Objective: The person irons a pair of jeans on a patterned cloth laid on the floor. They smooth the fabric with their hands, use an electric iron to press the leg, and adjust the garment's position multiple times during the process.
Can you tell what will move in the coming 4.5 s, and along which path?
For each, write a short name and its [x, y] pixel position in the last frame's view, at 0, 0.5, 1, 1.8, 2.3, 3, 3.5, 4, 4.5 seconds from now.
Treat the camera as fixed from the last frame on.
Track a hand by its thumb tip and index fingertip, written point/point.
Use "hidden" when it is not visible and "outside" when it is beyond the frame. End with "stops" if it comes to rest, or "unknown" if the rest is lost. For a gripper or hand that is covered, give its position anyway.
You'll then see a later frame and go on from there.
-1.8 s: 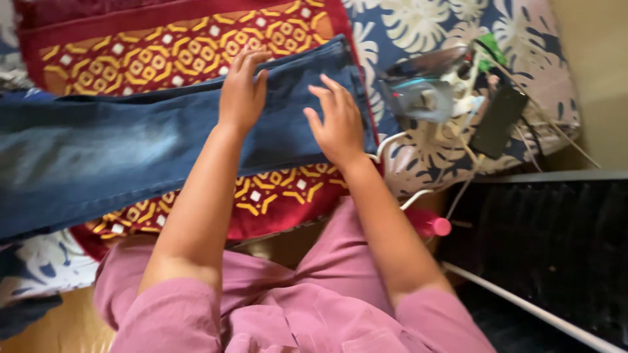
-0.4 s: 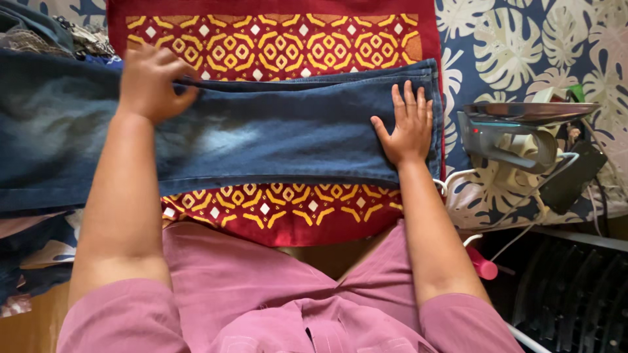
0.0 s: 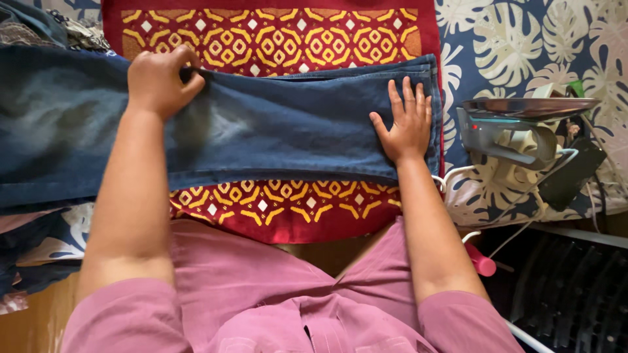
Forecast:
blue denim jeans: [196, 127] [196, 130] [195, 139] [196, 144] [212, 142] stops
left hand: [199, 79]/[191, 74] [207, 117]/[189, 106] [192, 177]/[197, 171] [307, 162]/[300, 130] [358, 180]/[370, 167] [378, 131]/[366, 122] [373, 151]/[377, 137] [358, 163]/[378, 152] [368, 109]/[373, 93]
right hand: [371, 113]/[391, 80] [367, 115]/[387, 87] [381, 173]/[379, 167] [361, 159]/[367, 139] [438, 152]/[458, 144] [427, 141]/[431, 127] [395, 148]/[390, 131] [470, 164]/[423, 129] [445, 154]/[439, 145]

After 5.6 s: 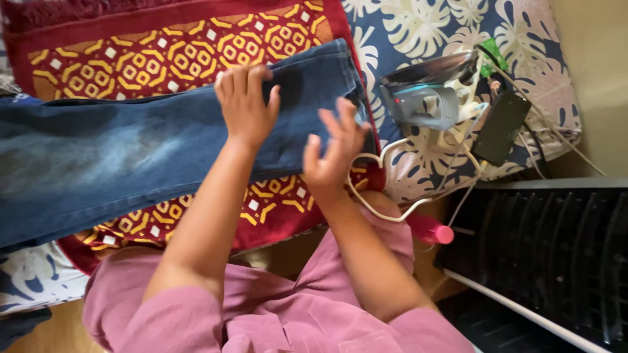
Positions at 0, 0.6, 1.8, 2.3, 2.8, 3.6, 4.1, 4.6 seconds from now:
blue denim jeans: [128, 154] [127, 155] [110, 158] [110, 159] [128, 163] [128, 163] [96, 174] [86, 171]
left hand: [279, 92]/[266, 71] [264, 130]/[240, 91] [167, 179]/[172, 166] [155, 188]/[141, 176] [144, 146]/[108, 116] [140, 182]/[89, 155] [69, 218]/[40, 242] [76, 197]/[70, 194]
right hand: [317, 134]/[331, 110] [301, 110]/[314, 77] [259, 151]/[265, 107] [217, 158]/[214, 116] [268, 142]/[284, 101] [270, 142]/[283, 102] [189, 157]/[183, 121] [175, 161]/[174, 122]

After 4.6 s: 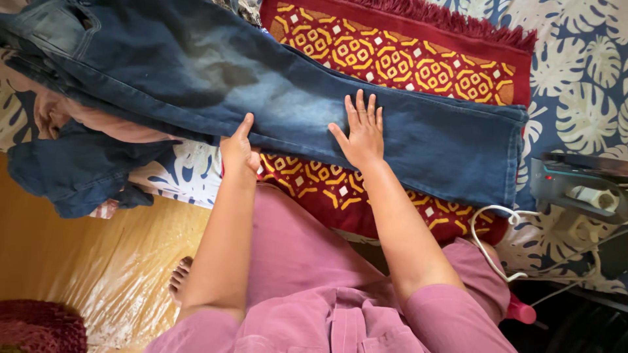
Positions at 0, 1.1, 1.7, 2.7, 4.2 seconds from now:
blue denim jeans: [260, 98] [262, 95] [274, 99] [274, 97] [264, 98]
left hand: [250, 115]/[239, 109] [307, 156]/[310, 142] [284, 140]/[259, 145] [305, 128]/[299, 123] [281, 134]/[282, 138]
right hand: [331, 127]/[349, 96] [332, 119]/[342, 89] [354, 98]/[358, 87] [347, 96]/[357, 78] [319, 113]/[319, 88]

